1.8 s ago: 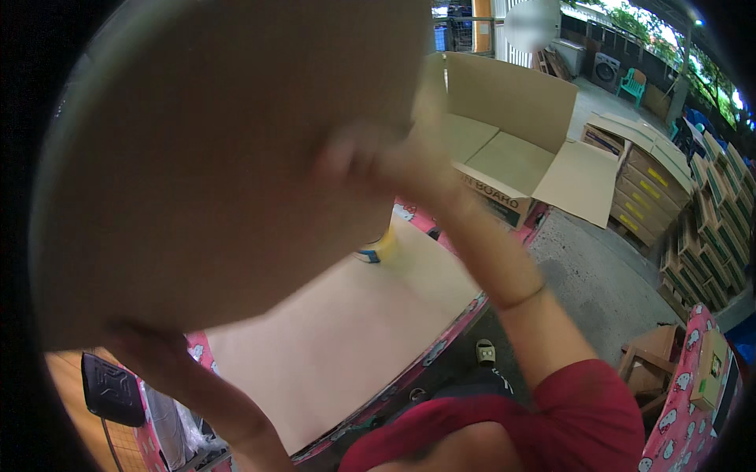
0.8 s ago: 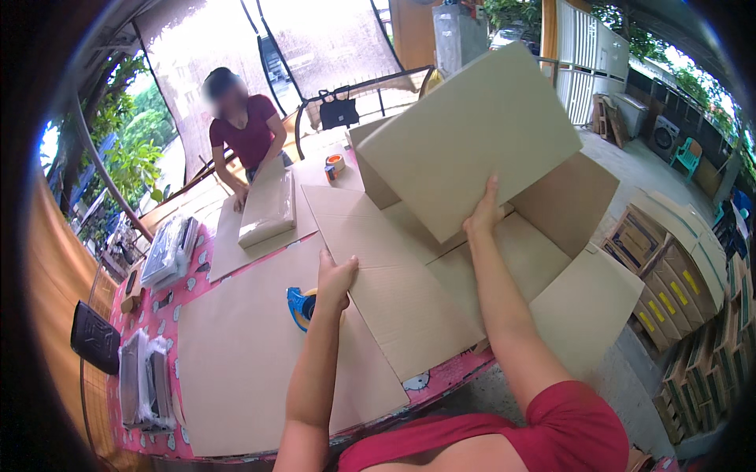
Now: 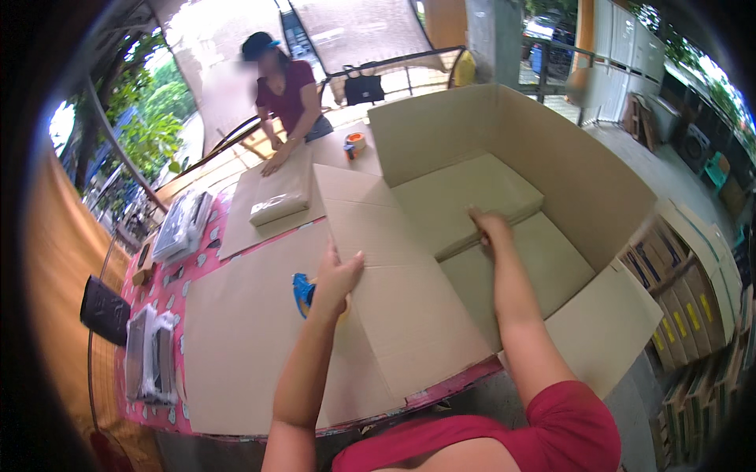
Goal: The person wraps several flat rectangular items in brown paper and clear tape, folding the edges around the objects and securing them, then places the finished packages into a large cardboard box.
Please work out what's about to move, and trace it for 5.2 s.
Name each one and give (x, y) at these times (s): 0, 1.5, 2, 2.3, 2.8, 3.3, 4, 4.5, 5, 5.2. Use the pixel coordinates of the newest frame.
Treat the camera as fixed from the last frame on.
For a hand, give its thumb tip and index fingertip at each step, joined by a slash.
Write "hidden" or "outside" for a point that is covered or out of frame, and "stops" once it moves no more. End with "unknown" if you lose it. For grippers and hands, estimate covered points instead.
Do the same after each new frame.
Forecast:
brown paper-wrapped package: (467, 201) hidden hidden hidden hidden hidden hidden hidden (379, 222) (379, 222)
large open cardboard box: (490, 236) (416, 206) stops
stack of plastic-sleeved black boards: (148, 354) (145, 357) (140, 367) (149, 365) (150, 371) (123, 339) (214, 331) (237, 339) (198, 345) (196, 352)
single black board in a plastic sleeve: hidden hidden hidden hidden hidden hidden (196, 365) (167, 360) (155, 360) (155, 360)
left hand: (364, 255)/(350, 236) (161, 371)/(169, 371) (157, 399)/(166, 398) (134, 404)/(142, 403) (141, 400)/(141, 401) (133, 409)/(130, 414) (185, 395)/(185, 393) (130, 381)/(126, 384) (186, 394)/(174, 354) (195, 387)/(183, 358)
right hand: (469, 208)/(481, 227) (172, 337)/(183, 337) (154, 373)/(169, 367) (155, 304)/(166, 304) (142, 315)/(147, 312) (137, 269)/(143, 260) (218, 312)/(233, 251) (257, 260)/(249, 270) (251, 334)/(263, 294) (225, 364)/(234, 317)

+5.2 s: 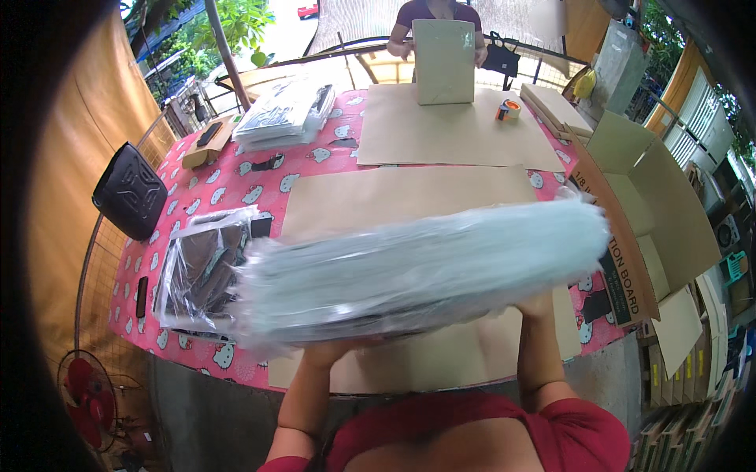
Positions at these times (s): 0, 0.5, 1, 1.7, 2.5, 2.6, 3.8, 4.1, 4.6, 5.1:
stack of plastic-sleeved black boards: (425, 277) (427, 303) (427, 258) (421, 251) stops
single black board in a plastic sleeve: (207, 271) (207, 271) (207, 271) (215, 277) (231, 304) (257, 310) (157, 256) (208, 276) (212, 279) (201, 281)
left hand: (380, 333)/(355, 282) (359, 312)/(360, 281) (397, 256)/(389, 261) (238, 318)/(221, 335) (231, 356)/(225, 352) (238, 361)/(234, 355) (200, 330)/(192, 329) (234, 305)/(216, 317) (266, 312)/(255, 307) (238, 321)/(226, 319)
right hand: (489, 298)/(511, 238) (471, 298)/(467, 278) (460, 273)/(465, 284) (368, 238)/(372, 231) (273, 284)/(285, 273) (273, 267)/(289, 267) (228, 225)/(228, 215) (237, 209)/(234, 205) (256, 220)/(251, 214) (271, 220)/(268, 205)

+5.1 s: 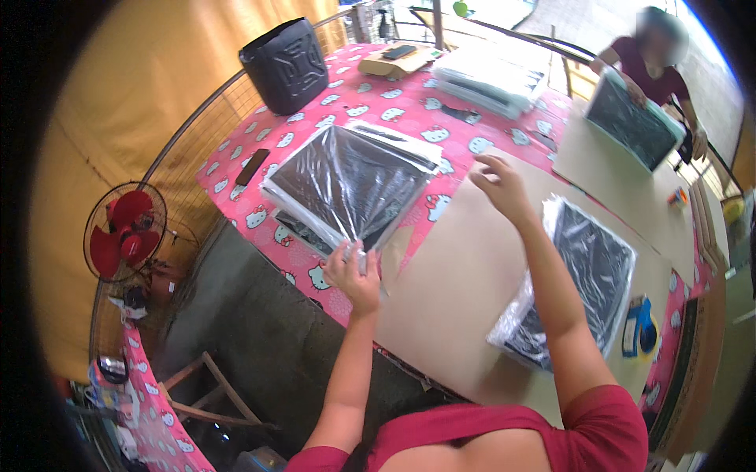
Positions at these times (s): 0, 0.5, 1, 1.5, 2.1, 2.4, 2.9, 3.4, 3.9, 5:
blue tape dispenser with clear tape: (641, 328) (642, 330) (665, 400) (658, 397) stops
sheet of brown wrapping paper: (514, 283) (514, 283) (534, 296) (527, 294) (546, 292) (547, 293) (540, 290) (558, 297) (536, 305) (532, 303)
left hand: (371, 251)/(360, 243) (448, 272)/(437, 258) (400, 279)/(372, 267) (377, 296)/(366, 284) (394, 303)/(389, 307) (403, 296)/(394, 298) (396, 305)/(387, 307) (563, 417)/(572, 396) (509, 255)/(503, 239) (554, 322)/(559, 291)
right hand: (473, 176)/(476, 158) (632, 338)/(643, 343) (654, 390)/(660, 395) (620, 416)/(633, 416) (646, 412)/(657, 404) (638, 412)/(642, 415) (633, 404)/(633, 406) (561, 378)/(562, 377) (622, 308)/(631, 300) (578, 318)/(581, 322)

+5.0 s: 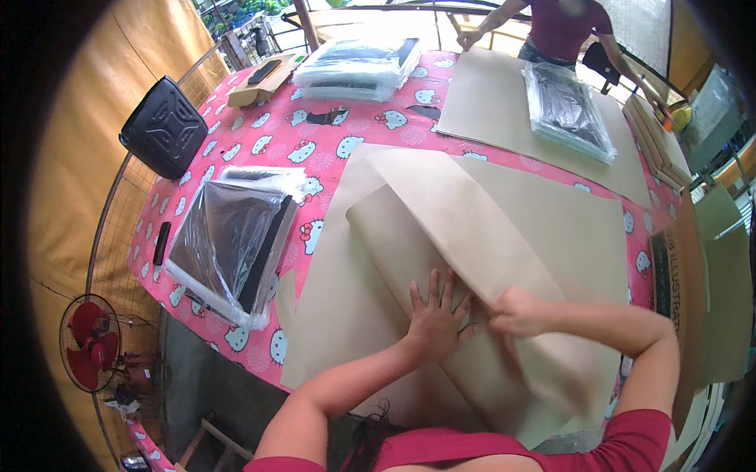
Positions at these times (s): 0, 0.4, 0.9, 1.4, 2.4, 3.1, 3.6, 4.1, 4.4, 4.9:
blue tape dispenser with clear tape: (641, 352) (641, 352) (641, 352) (641, 352) (641, 352) (645, 341) (429, 302) (502, 417) (533, 375) (631, 421)
sheet of brown wrapping paper: (467, 289) (452, 288) (463, 298) (465, 295) (480, 310) (492, 310) (467, 303) (470, 302) (472, 304) (470, 318)
left hand: (472, 325)/(469, 288) (471, 327)/(469, 288) (428, 308)/(403, 300) (453, 314)/(441, 282) (441, 249)/(429, 220) (436, 253)/(432, 230) (427, 239)/(429, 228) (424, 238)/(424, 232) (429, 237)/(431, 230) (415, 267)/(399, 248)
right hand: (491, 322)/(500, 322) (470, 329)/(479, 327) (485, 296)/(495, 301) (463, 319)/(481, 325) (467, 316)/(451, 297) (632, 358)/(650, 333) (419, 298)/(427, 258) (504, 425)/(509, 387) (511, 367)/(518, 372) (636, 420)/(658, 385)

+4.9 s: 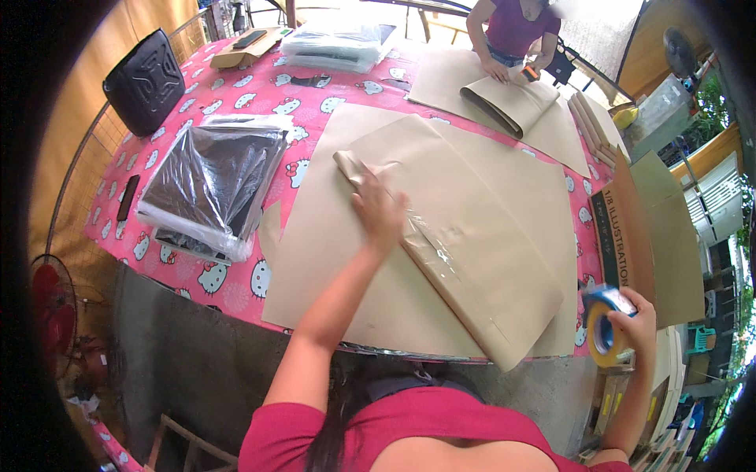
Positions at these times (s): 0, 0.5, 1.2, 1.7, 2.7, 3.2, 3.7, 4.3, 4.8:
blue tape dispenser with clear tape: (607, 323) (432, 222) (554, 188) (553, 213) stops
sheet of brown wrapping paper: (449, 236) (451, 249) (460, 240) (456, 243) (414, 218) (426, 224) (419, 218) stops
left hand: (401, 191)/(388, 175) (489, 330)/(477, 298) (514, 348)/(503, 318) (434, 279)/(407, 274) (444, 237)/(424, 205) (473, 278)/(473, 253) (437, 261)/(433, 229) (436, 282)/(444, 253) (405, 305)/(398, 269)
right hand: (613, 315)/(622, 290) (430, 239)/(439, 204) (540, 206)/(551, 183) (501, 222)/(501, 229) (422, 136)/(428, 144) (517, 319)/(524, 286) (434, 299)/(449, 269) (417, 355)/(410, 342) (525, 302)/(527, 297)

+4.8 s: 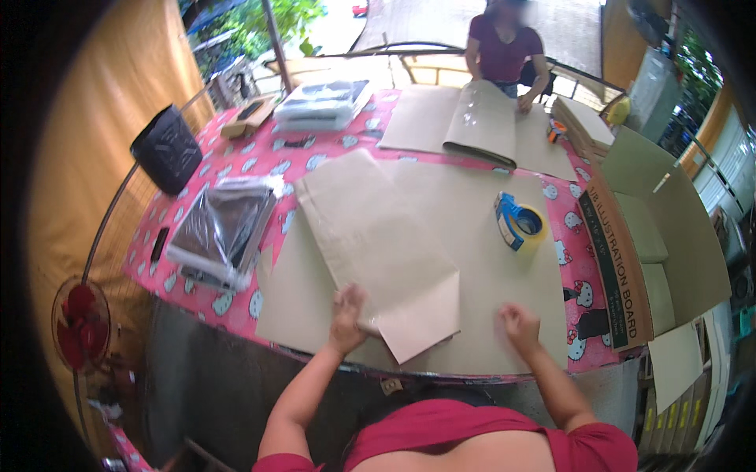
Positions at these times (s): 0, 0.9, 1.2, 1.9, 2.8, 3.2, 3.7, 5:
sheet of brown wrapping paper: (378, 250) (389, 251) (385, 257) (385, 241) (380, 244) (379, 237) (376, 243) (362, 245)
left hand: (376, 325)/(363, 290) (365, 307)/(370, 316) (361, 314)/(363, 320) (397, 295)/(378, 274) (396, 315)/(379, 279) (399, 311)/(383, 277) (361, 332)/(356, 308) (357, 323)/(311, 304)
right hand: (500, 317)/(503, 311) (455, 265)/(452, 278) (455, 352)/(462, 356) (433, 298)/(422, 266) (465, 323)/(473, 287) (440, 305)/(438, 297) (424, 312)/(413, 295) (380, 255)/(391, 237)

